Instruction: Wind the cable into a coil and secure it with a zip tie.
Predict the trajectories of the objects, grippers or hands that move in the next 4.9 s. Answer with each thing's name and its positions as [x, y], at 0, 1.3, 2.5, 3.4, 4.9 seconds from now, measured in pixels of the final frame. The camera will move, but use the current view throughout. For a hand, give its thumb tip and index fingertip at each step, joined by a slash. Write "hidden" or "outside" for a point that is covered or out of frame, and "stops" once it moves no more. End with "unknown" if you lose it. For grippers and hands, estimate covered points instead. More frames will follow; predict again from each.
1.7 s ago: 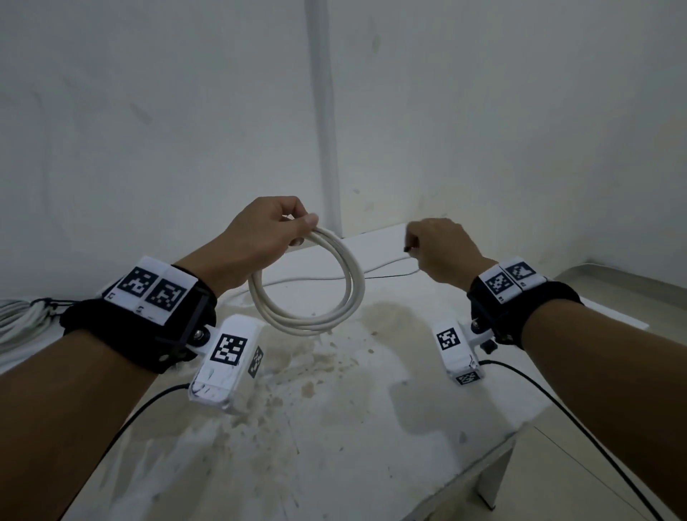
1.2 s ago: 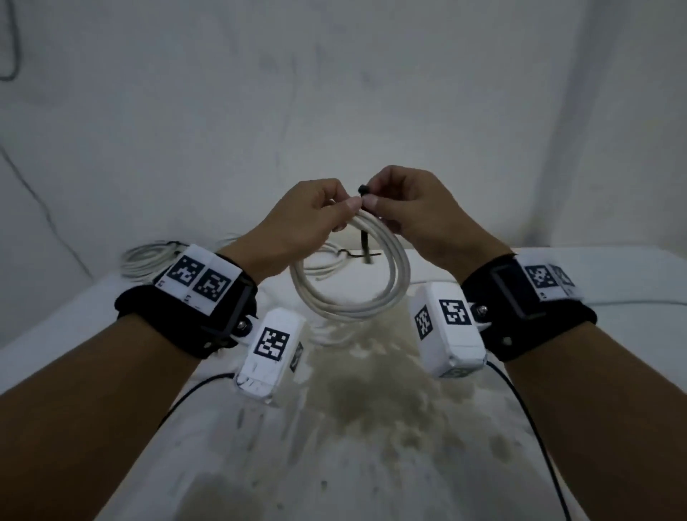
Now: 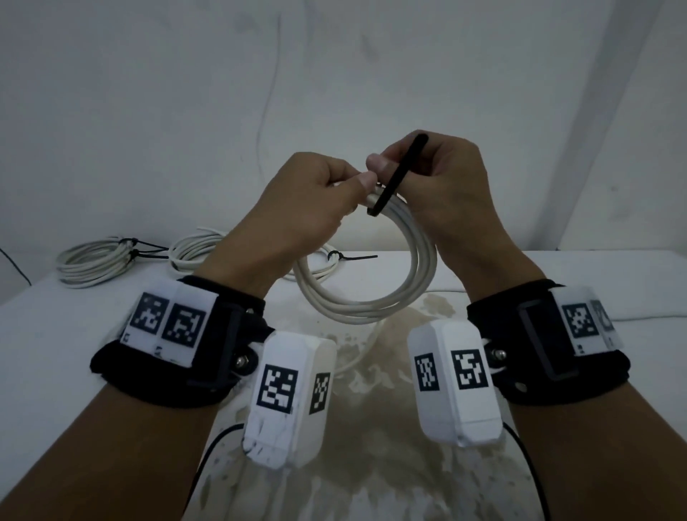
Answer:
white cable: [365, 258] [337, 258] [356, 260] [386, 276] [389, 295]
black zip tie: [395, 178] [348, 204] [384, 212] [404, 181] [400, 206]
left hand: [369, 169]/[368, 200] [329, 176]/[329, 206] [379, 196]/[381, 211] [391, 194]/[397, 210] [389, 221]/[398, 240]
right hand: [368, 158]/[378, 172] [356, 186]/[343, 178] [384, 184]/[383, 186] [399, 163]/[400, 184] [396, 202]/[398, 216]

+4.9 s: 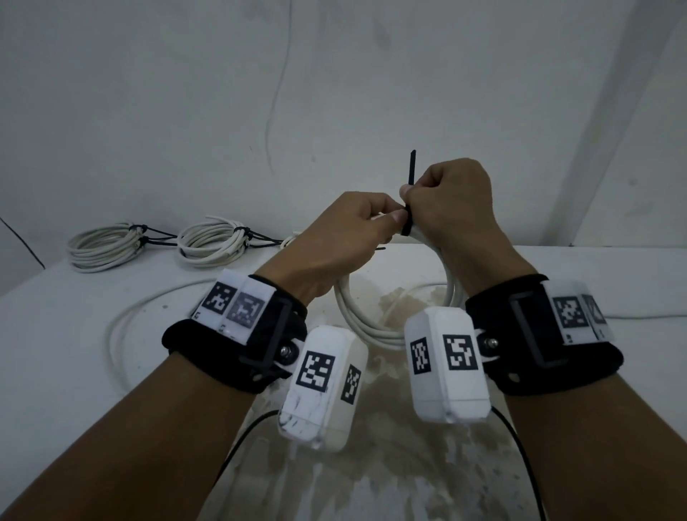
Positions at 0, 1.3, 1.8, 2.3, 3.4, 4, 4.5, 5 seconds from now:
white cable: [397, 284] [305, 213] [304, 239] [312, 248] stops
black zip tie: [410, 196] [347, 193] [349, 222] [352, 247] stops
white cable: [395, 301] [395, 301] [395, 301] [267, 344] [355, 370] [368, 327] [377, 295] [321, 250]
left hand: [398, 208]/[407, 228] [244, 210]/[246, 223] [240, 237]/[247, 243] [241, 336]/[224, 344] [264, 339]/[249, 351] unknown
right hand: [406, 190]/[408, 203] [344, 180]/[325, 190] [338, 224]/[315, 234] [342, 233]/[338, 233] [501, 192]/[501, 185] unknown

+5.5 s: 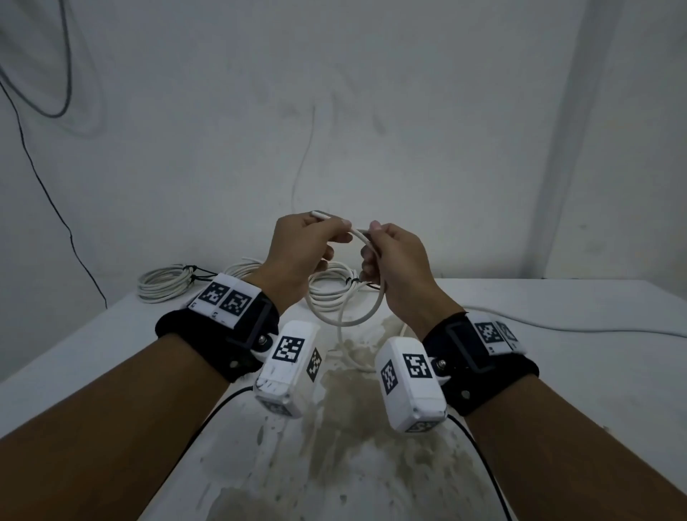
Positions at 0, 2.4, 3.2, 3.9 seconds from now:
white cable: [346, 274] [434, 207] [325, 226] [329, 245]
left hand: [346, 222]/[347, 228] [340, 195]/[354, 200] [303, 165]/[307, 204] [342, 164]/[328, 207]
right hand: [372, 224]/[364, 240] [502, 185]/[490, 188] [365, 211]/[362, 232] [374, 208]/[352, 238]

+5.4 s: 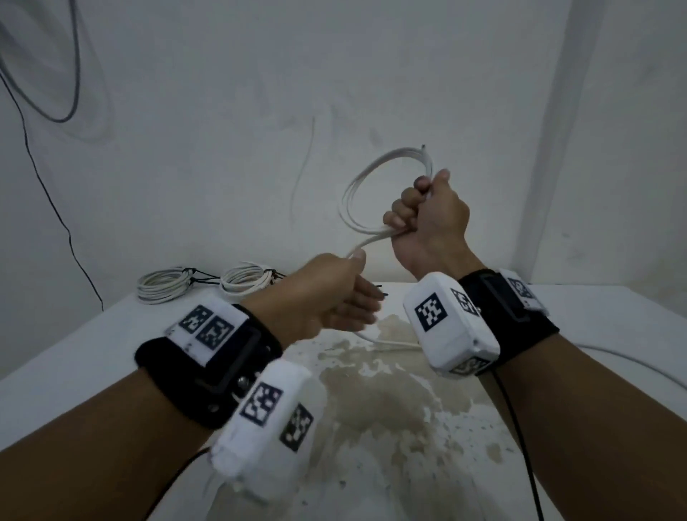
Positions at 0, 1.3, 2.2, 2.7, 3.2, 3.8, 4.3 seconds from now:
white cable: [384, 196] [366, 225] [363, 231] [341, 243] [343, 244] [330, 227] [332, 221]
left hand: [357, 247]/[371, 290] [351, 168]/[367, 184] [327, 203]/[348, 206] [351, 174]/[351, 204] [367, 180]/[363, 210] [335, 153]/[341, 181] [342, 151]/[341, 181]
right hand: [443, 176]/[421, 187] [418, 189]/[406, 216] [408, 205]/[399, 229] [384, 204]/[377, 233] [385, 199]/[361, 233] [376, 192]/[369, 215] [371, 166]/[365, 212]

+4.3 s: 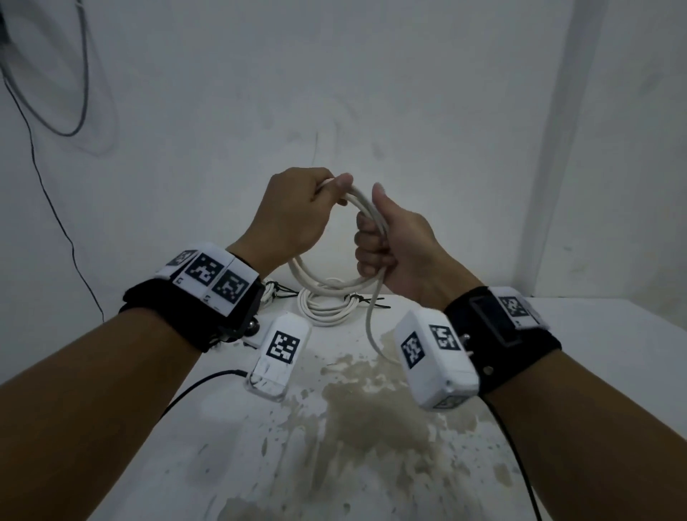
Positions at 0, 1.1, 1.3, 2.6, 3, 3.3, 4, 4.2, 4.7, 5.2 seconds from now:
white cable: [337, 238] [444, 213] [426, 230] [351, 244] [351, 259] [356, 253] [357, 281] [361, 264] [370, 281] [444, 304]
left hand: [347, 170]/[345, 199] [358, 245]/[367, 240] [365, 213]/[386, 219] [349, 176]/[337, 211] [362, 195]/[346, 225] [341, 178]/[336, 214] [366, 232]/[361, 255] [343, 216]/[350, 235] [359, 226]/[371, 246] [447, 229]/[442, 258]
right hand: [376, 184]/[369, 230] [508, 184]/[485, 221] [485, 198]/[473, 238] [470, 236]/[443, 272] [450, 211]/[422, 225] [396, 193]/[363, 235] [369, 219]/[372, 257] [394, 209]/[379, 255] [392, 233]/[406, 265] [488, 246]/[468, 281]

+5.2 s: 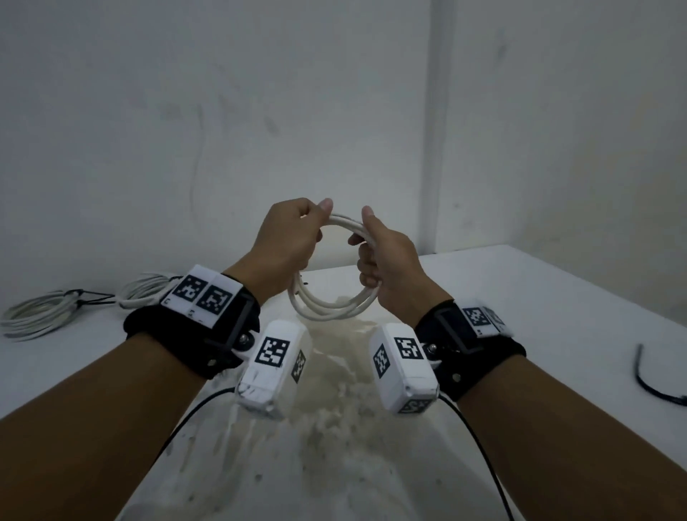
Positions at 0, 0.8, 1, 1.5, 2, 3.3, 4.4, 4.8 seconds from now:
white cable: [335, 267] [461, 294] [467, 296] [403, 288] [272, 281] [262, 272] [262, 281] [256, 282]
black zip tie: [648, 385] [666, 367] [670, 364] [479, 302] [272, 240] [242, 227] [249, 236] [254, 240]
left hand: [326, 195]/[327, 224] [467, 215]/[455, 247] [475, 216]/[462, 249] [415, 217]/[405, 246] [276, 224]/[273, 235] [250, 217]/[256, 238] [261, 227]/[265, 246] [270, 233]/[271, 247]
right hand: [367, 207]/[354, 242] [617, 340]/[617, 346] [651, 401]/[651, 389] [485, 276]/[493, 276] [277, 233]/[282, 236] [264, 211]/[255, 209] [274, 221]/[265, 222] [276, 233]/[268, 220]

